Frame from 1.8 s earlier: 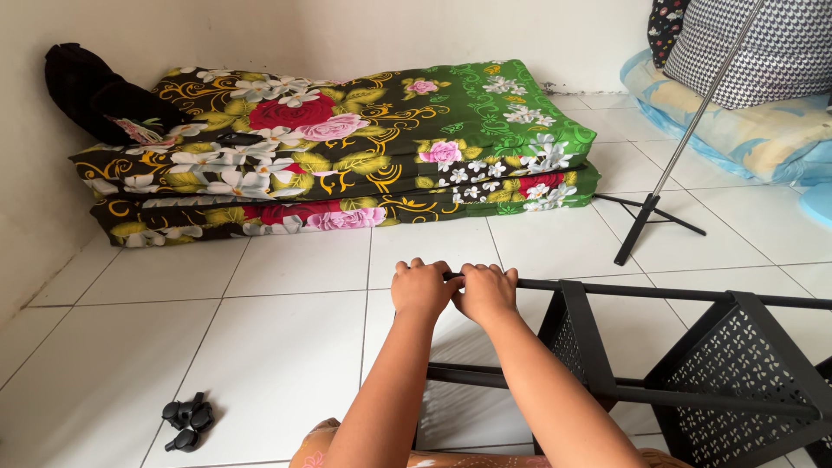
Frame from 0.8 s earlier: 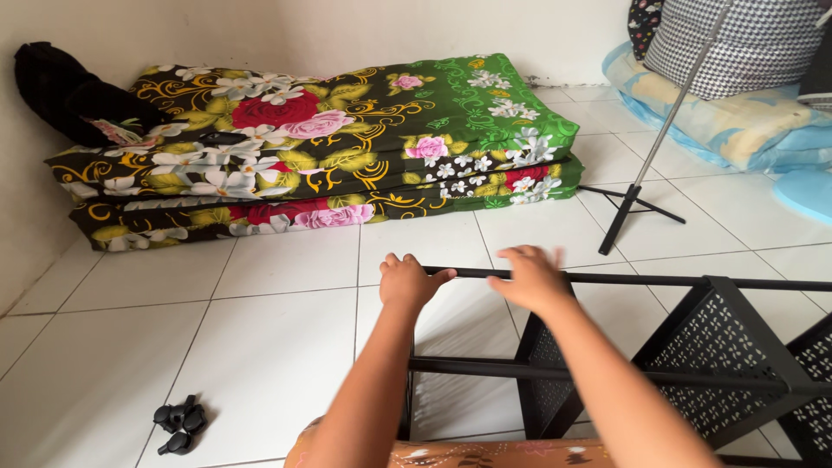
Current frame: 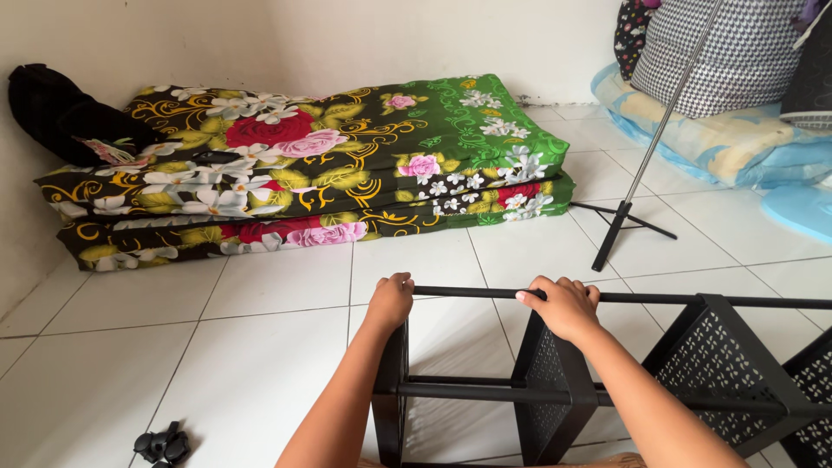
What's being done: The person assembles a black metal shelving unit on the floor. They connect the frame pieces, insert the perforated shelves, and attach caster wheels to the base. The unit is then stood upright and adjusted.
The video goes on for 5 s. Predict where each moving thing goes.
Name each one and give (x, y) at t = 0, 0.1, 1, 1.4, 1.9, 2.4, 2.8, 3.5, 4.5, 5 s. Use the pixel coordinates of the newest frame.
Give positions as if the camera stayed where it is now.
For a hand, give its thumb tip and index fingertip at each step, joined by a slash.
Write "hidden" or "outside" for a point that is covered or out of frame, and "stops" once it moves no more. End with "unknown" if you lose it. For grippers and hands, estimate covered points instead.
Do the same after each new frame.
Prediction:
black metal shelving unit: (624, 377) (626, 377) (601, 366) (583, 372) (584, 372) (601, 345) (596, 351) (608, 388) stops
left hand: (409, 281)/(405, 275) (413, 279)/(401, 268) (393, 300)/(385, 296) (390, 330)/(378, 337) (395, 319)/(393, 314) (383, 290)/(383, 301) (370, 298)/(374, 320) (378, 316)/(360, 333) (369, 322)/(351, 335) (367, 330)/(355, 350)
right hand: (519, 297)/(531, 298) (519, 296)/(531, 297) (518, 338)/(536, 324) (495, 408)/(509, 392) (513, 328)/(531, 339) (516, 336)/(541, 321) (490, 308)/(505, 307) (357, 377)/(376, 364) (359, 383)/(371, 378) (360, 392)/(374, 392)

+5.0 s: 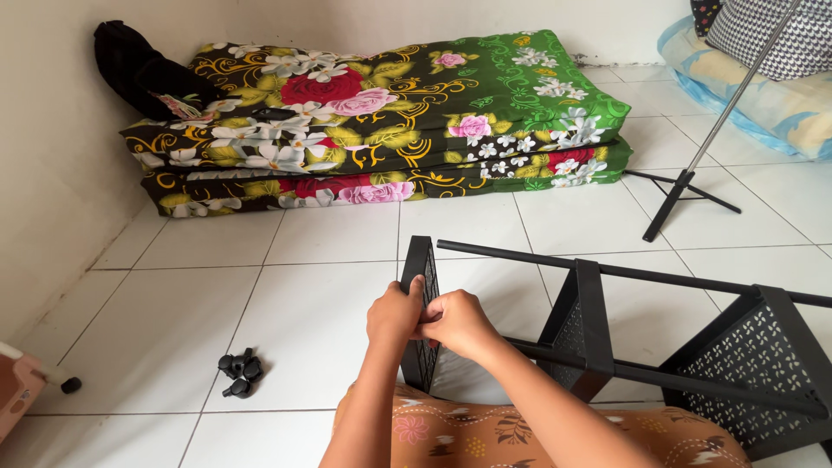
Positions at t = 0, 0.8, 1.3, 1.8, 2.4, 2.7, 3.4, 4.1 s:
black metal shelving unit: (657, 348) (650, 340) (640, 337) (641, 339) (662, 351) (663, 346) stops
left hand: (418, 277)/(404, 296) (407, 275)/(409, 289) (405, 276)/(407, 293) (407, 278)/(400, 289) (433, 228)/(421, 239) (441, 230)/(422, 242) stops
right hand: (410, 331)/(423, 333) (424, 335)/(421, 320) (422, 336)/(418, 322) (418, 334)/(416, 322) (475, 255)/(484, 249) (469, 255)/(483, 254) stops

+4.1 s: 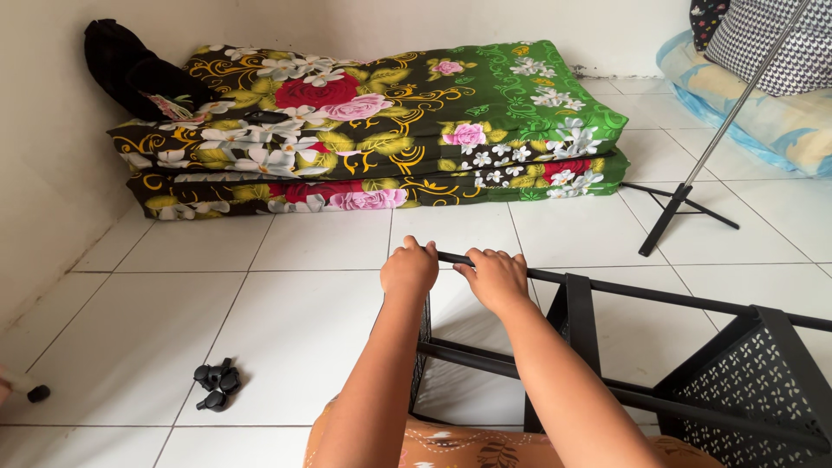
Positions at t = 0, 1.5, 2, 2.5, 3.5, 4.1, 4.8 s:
left hand: (430, 243)/(411, 252) (442, 246)/(409, 254) (442, 245)/(409, 253) (466, 256)/(436, 239) (464, 259)/(443, 254) (409, 283)/(406, 287) (409, 289)/(405, 292)
right hand: (456, 267)/(472, 267) (457, 267)/(472, 267) (457, 268)/(472, 269) (462, 267)/(473, 266) (461, 266)/(469, 264) (447, 365)/(475, 362) (452, 355)/(469, 349)

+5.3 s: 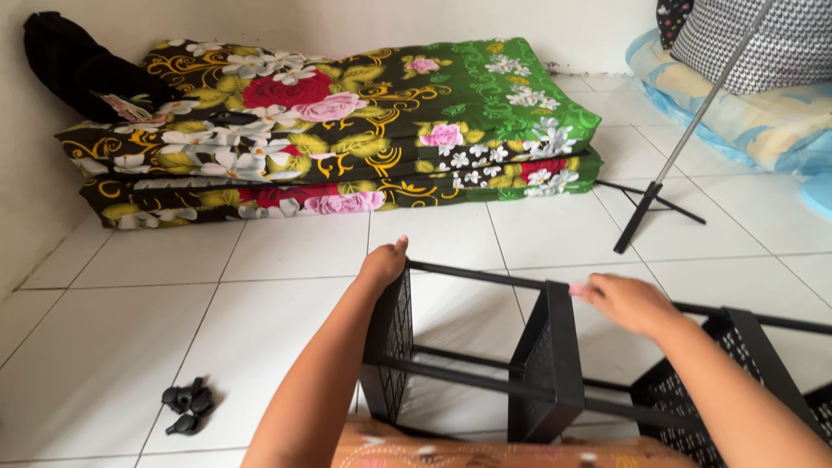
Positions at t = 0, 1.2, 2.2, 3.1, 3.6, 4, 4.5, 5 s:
black metal shelving unit: (618, 371) (621, 363) (529, 325) (382, 269) (366, 255) stops
bunch of black caster wheels: (187, 404) (187, 404) (187, 404) (187, 404) (187, 404) (183, 417) (245, 413) (371, 343)
left hand: (404, 239)/(401, 258) (406, 317)/(375, 318) (502, 317)/(491, 290) (332, 284)/(321, 250) (253, 385)/(223, 361) (227, 406)/(186, 394) (277, 421)/(254, 402) (384, 362)/(376, 339)
right hand: (580, 284)/(599, 300) (548, 351)/(590, 352) (505, 245)/(479, 263) (557, 277)/(592, 259) (340, 340)/(346, 288) (264, 442)/(244, 398) (277, 421)/(269, 381) (389, 342)/(396, 319)

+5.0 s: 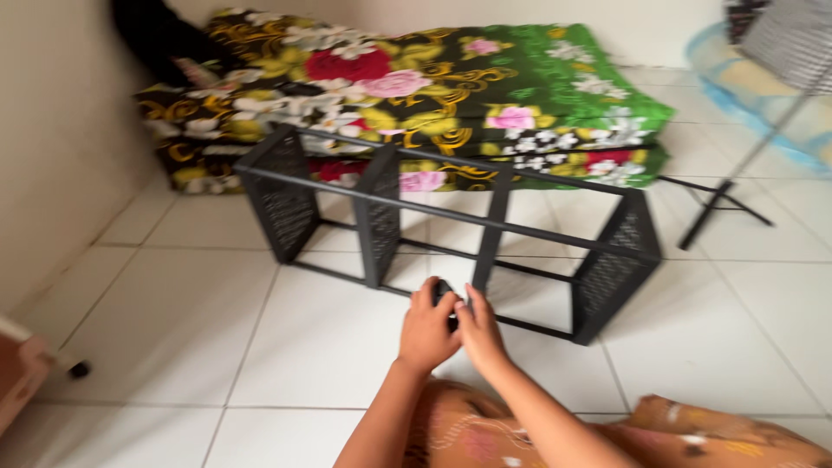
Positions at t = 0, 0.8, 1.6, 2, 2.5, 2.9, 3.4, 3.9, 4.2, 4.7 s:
black metal shelving unit: (435, 231) (435, 231) (435, 231) (435, 231) (435, 231) (435, 231) (412, 243) stops
bunch of black caster wheels: (446, 303) (742, 375) outside (724, 379) stops
black caster wheel: hidden hidden hidden hidden hidden (762, 382) (656, 328) (646, 334) (656, 334) (653, 334)
left hand: (462, 320)/(456, 298) (773, 420)/(775, 370) outside (743, 393)/(741, 373) (736, 404)/(738, 367) (664, 267)/(647, 233) (648, 292)/(636, 266) (644, 292)/(638, 276) stops
right hand: (459, 305)/(465, 285) (771, 385)/(751, 357) outside (737, 380)/(726, 370) (722, 377)/(723, 374) (762, 374)/(771, 360) (649, 319)/(645, 304) (633, 328)/(631, 315) stops

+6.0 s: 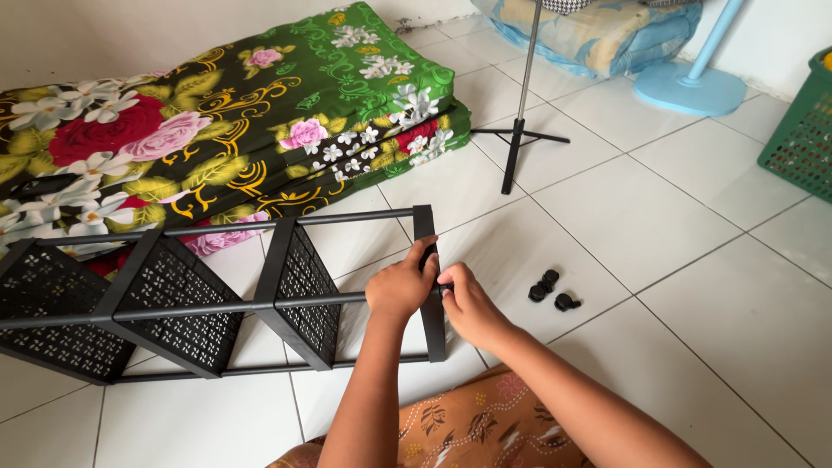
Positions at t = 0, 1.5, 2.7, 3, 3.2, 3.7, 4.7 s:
black metal shelving unit: (237, 300) (225, 301) (251, 290) (251, 290) (251, 290) (218, 305) (209, 322)
black caster wheel: (446, 289) (451, 293) (433, 301) (433, 301) (433, 301) hidden hidden
black caster wheel: (567, 302) (567, 302) (558, 300) (556, 300) (555, 296) (553, 285) (469, 269)
left hand: (434, 258)/(430, 239) (424, 254)/(408, 272) (544, 274)/(543, 255) (546, 286)/(545, 270) (548, 283)/(546, 267) (435, 227)/(417, 195) (415, 284)/(397, 267)
right hand: (445, 291)/(445, 279) (441, 305)/(440, 284) (541, 310)/(555, 282) (541, 321)/(548, 293) (549, 315)/(549, 296) (550, 287)/(553, 275) (451, 276)/(450, 258)

